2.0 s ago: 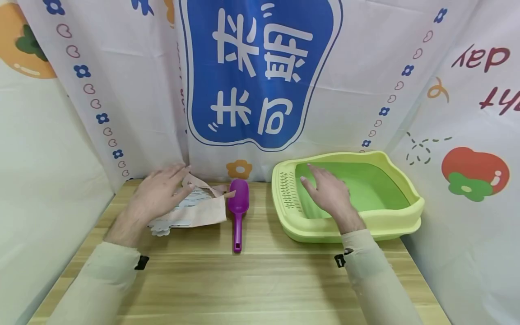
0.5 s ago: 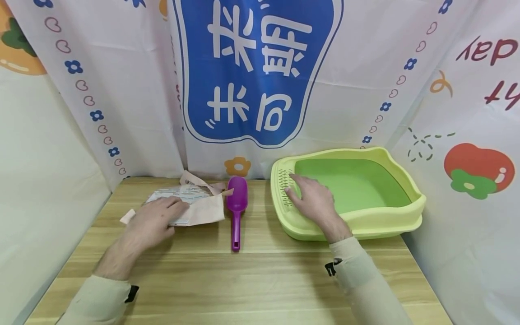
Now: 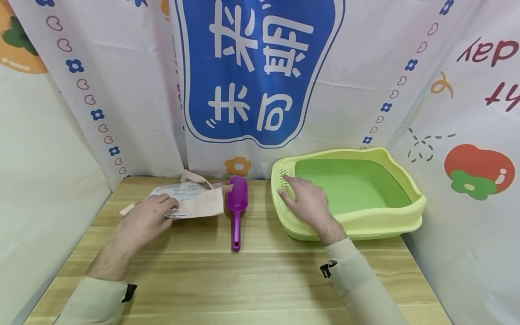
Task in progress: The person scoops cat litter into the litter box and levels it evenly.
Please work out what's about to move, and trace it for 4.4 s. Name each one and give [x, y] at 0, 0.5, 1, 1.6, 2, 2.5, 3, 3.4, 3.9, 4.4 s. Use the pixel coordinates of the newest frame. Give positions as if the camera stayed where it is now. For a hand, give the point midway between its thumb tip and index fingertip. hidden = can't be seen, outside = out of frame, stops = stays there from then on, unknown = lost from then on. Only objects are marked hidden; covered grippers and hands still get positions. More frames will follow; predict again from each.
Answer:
pale pink cat litter bag: [184, 200] [185, 198] [188, 197] [198, 198] stops
left hand: [169, 215] [169, 208] [172, 204] [181, 205] [184, 206] [184, 207] [184, 208] [172, 205] stops
right hand: [273, 183] [262, 185] [242, 190] [221, 202] [218, 207] stops

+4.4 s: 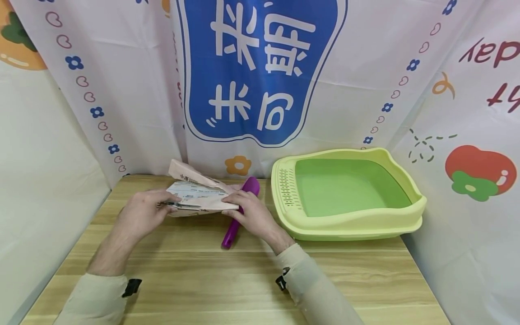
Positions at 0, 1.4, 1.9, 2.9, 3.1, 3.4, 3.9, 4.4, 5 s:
piano-key patterned bag clip: [175, 206] [201, 238] [205, 254] [200, 267] stops
left hand: [170, 204] [199, 239] [203, 257] [200, 266] [202, 257] [203, 242] [197, 220] [194, 208] [192, 201]

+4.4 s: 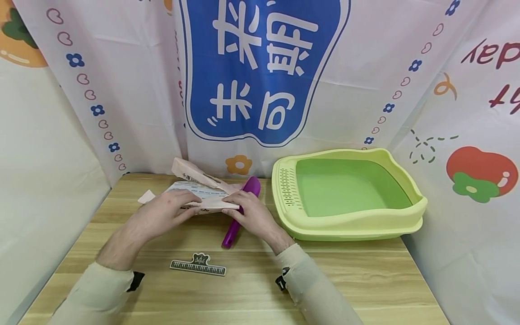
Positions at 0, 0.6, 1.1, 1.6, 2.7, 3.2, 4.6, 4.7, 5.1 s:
left hand: [194, 207] [193, 200] [193, 201] [194, 200] [188, 195] [185, 189] [188, 188] [189, 190] [191, 185]
right hand: [216, 206] [217, 203] [218, 203] [218, 202] [218, 204] [220, 196] [225, 188] stops

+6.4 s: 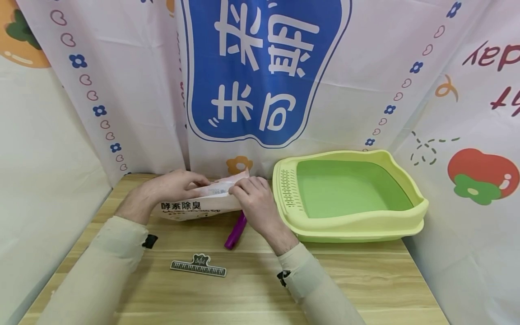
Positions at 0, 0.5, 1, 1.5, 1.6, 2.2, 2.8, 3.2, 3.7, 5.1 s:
pale pink cat litter bag: [199, 200] [198, 199] [196, 189] [197, 196] [197, 197] [196, 194] [190, 190] stops
left hand: [202, 190] [193, 196] [186, 167] [185, 160] [184, 160] [177, 158] [166, 161] [170, 160] [168, 156] [163, 168]
right hand: [228, 192] [227, 190] [226, 191] [218, 202] [213, 210] [220, 204] [220, 180] [225, 187] [229, 192] [229, 209]

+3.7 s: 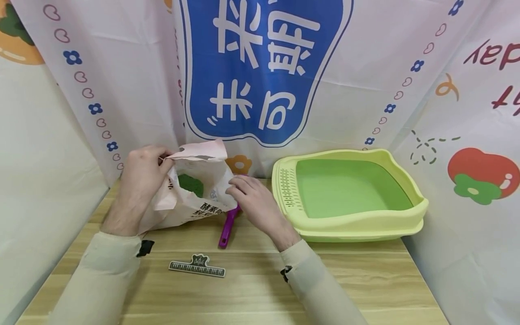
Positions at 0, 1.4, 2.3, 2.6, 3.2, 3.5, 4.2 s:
left hand: [166, 156] [161, 167] [160, 166] [160, 166] [161, 167] [163, 168] [175, 171]
right hand: [228, 192] [228, 209] [218, 225] [216, 226] [218, 224] [218, 222] [223, 217]

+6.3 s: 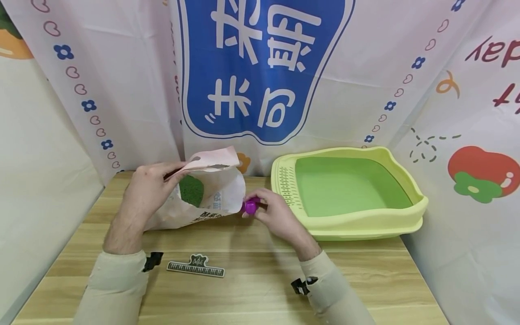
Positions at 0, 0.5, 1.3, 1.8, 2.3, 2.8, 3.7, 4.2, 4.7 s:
purple plastic scoop: [251, 206] [256, 194] [272, 178] [275, 175] [275, 176] [274, 180] [248, 189] [242, 193] [237, 199]
left hand: [180, 168] [183, 169] [183, 169] [184, 167] [185, 163] [188, 166] [197, 174] stops
right hand: [239, 208] [248, 186] [278, 171] [293, 168] [295, 169] [296, 172] [258, 180] [248, 186] [243, 192]

